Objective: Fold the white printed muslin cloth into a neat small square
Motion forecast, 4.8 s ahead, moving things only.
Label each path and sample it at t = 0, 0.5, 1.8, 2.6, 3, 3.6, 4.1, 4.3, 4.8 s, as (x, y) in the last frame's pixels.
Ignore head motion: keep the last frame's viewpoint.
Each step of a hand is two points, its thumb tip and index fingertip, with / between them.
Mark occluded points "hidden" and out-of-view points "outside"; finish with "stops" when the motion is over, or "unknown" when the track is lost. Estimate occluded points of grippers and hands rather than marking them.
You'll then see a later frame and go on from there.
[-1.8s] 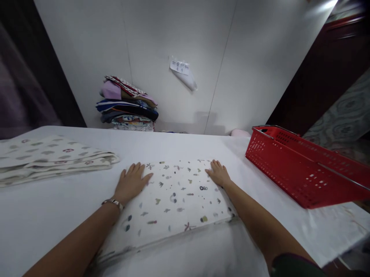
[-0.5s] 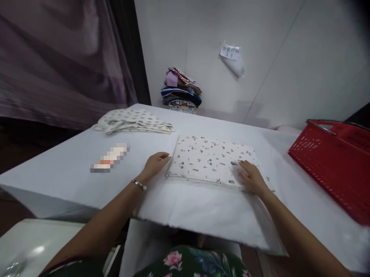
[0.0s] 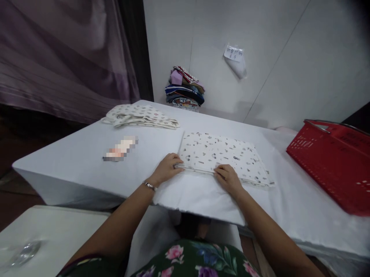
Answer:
left hand: (182, 168)/(183, 164) (180, 167)/(182, 168) (187, 171)/(188, 168) (191, 169)/(191, 171) stops
right hand: (216, 173)/(213, 170) (216, 175)/(213, 171) (216, 174)/(214, 172) (214, 174)/(212, 173) (244, 180)/(239, 176) (273, 179)/(272, 184) (267, 179)/(273, 181) (267, 178)/(273, 180) (271, 176)/(275, 180)

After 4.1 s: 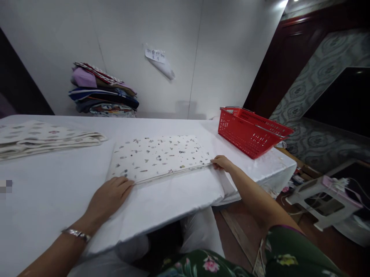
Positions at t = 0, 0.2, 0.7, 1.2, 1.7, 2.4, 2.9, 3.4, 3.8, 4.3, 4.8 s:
folded white printed muslin cloth: (161, 155) (161, 155) (161, 155) (161, 155) (163, 156) (170, 158) (168, 158) (168, 159) (168, 159) (168, 159) (167, 162)
left hand: (131, 186)/(134, 185) (131, 186)/(134, 185) (131, 186)/(133, 185) (131, 186)/(133, 184) (131, 187)/(133, 187) (127, 187)/(129, 188) (106, 184)/(111, 179) (112, 186)/(113, 189) (109, 189)/(111, 192) (118, 178)/(112, 189) (111, 185)/(106, 191)
right hand: (209, 161)/(213, 161) (209, 161)/(213, 160) (211, 158)/(214, 160) (210, 161)/(212, 164) (209, 163)/(212, 163) (213, 162)/(213, 161) (205, 164)/(201, 161) (206, 165)/(201, 164) (203, 163)/(201, 160) (204, 158)/(208, 159) (206, 160)/(211, 157)

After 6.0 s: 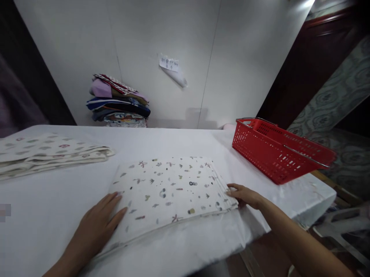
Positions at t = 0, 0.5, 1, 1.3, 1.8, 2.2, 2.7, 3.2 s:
left hand: (122, 210)/(120, 197) (121, 210)/(120, 198) (122, 211)/(121, 198) (123, 207)/(123, 198) (129, 164)/(126, 170) (129, 161)/(126, 164) (134, 165)/(128, 159) (140, 175)/(134, 166)
right hand: (226, 191)/(226, 186) (208, 158)/(210, 162) (207, 156)/(210, 157) (210, 158)/(212, 157) unknown

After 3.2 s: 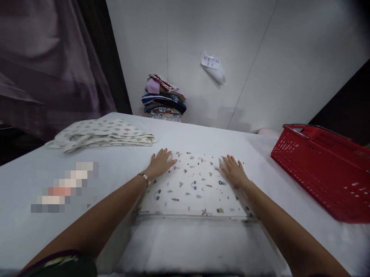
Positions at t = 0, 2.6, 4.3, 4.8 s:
left hand: (175, 163)/(171, 154) (152, 220)/(156, 205) stops
right hand: (222, 168)/(224, 160) (259, 209)/(269, 219) (260, 207)/(265, 209) (267, 212)/(273, 211)

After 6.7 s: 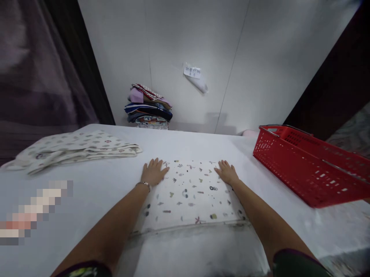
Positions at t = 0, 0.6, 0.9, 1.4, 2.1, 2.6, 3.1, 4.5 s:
folded white printed muslin cloth: (191, 192) (191, 192) (191, 192) (191, 192) (196, 196) (196, 196) (199, 200) (193, 194)
left hand: (168, 167)/(162, 160) (161, 171)/(156, 164) (154, 202)/(151, 188) (136, 225)/(131, 214) (130, 233)/(131, 222) (126, 251)/(133, 224) (125, 249)/(131, 221) (119, 258)/(133, 245)
right hand: (215, 168)/(219, 162) (223, 172)/(225, 165) (230, 191)/(231, 182) (217, 223)/(211, 210) (191, 227)/(187, 221) (192, 228)/(187, 221) (191, 230)/(185, 223) (177, 240)/(167, 226)

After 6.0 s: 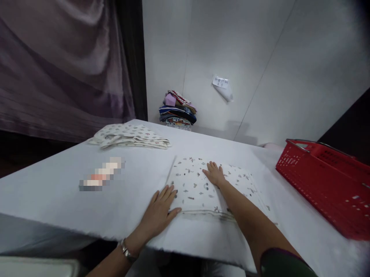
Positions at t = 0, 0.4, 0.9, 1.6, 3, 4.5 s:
folded white printed muslin cloth: (214, 185) (214, 185) (211, 184) (208, 185) (202, 187) (215, 189)
left hand: (178, 208)/(178, 192) (173, 189)/(171, 183) (176, 179)/(171, 178) (175, 179)/(168, 178) unknown
right hand: (204, 169)/(207, 163) (208, 191)/(209, 180) (208, 198)/(208, 185) (257, 183)/(254, 180) (247, 172)/(248, 175) (252, 192)/(257, 197)

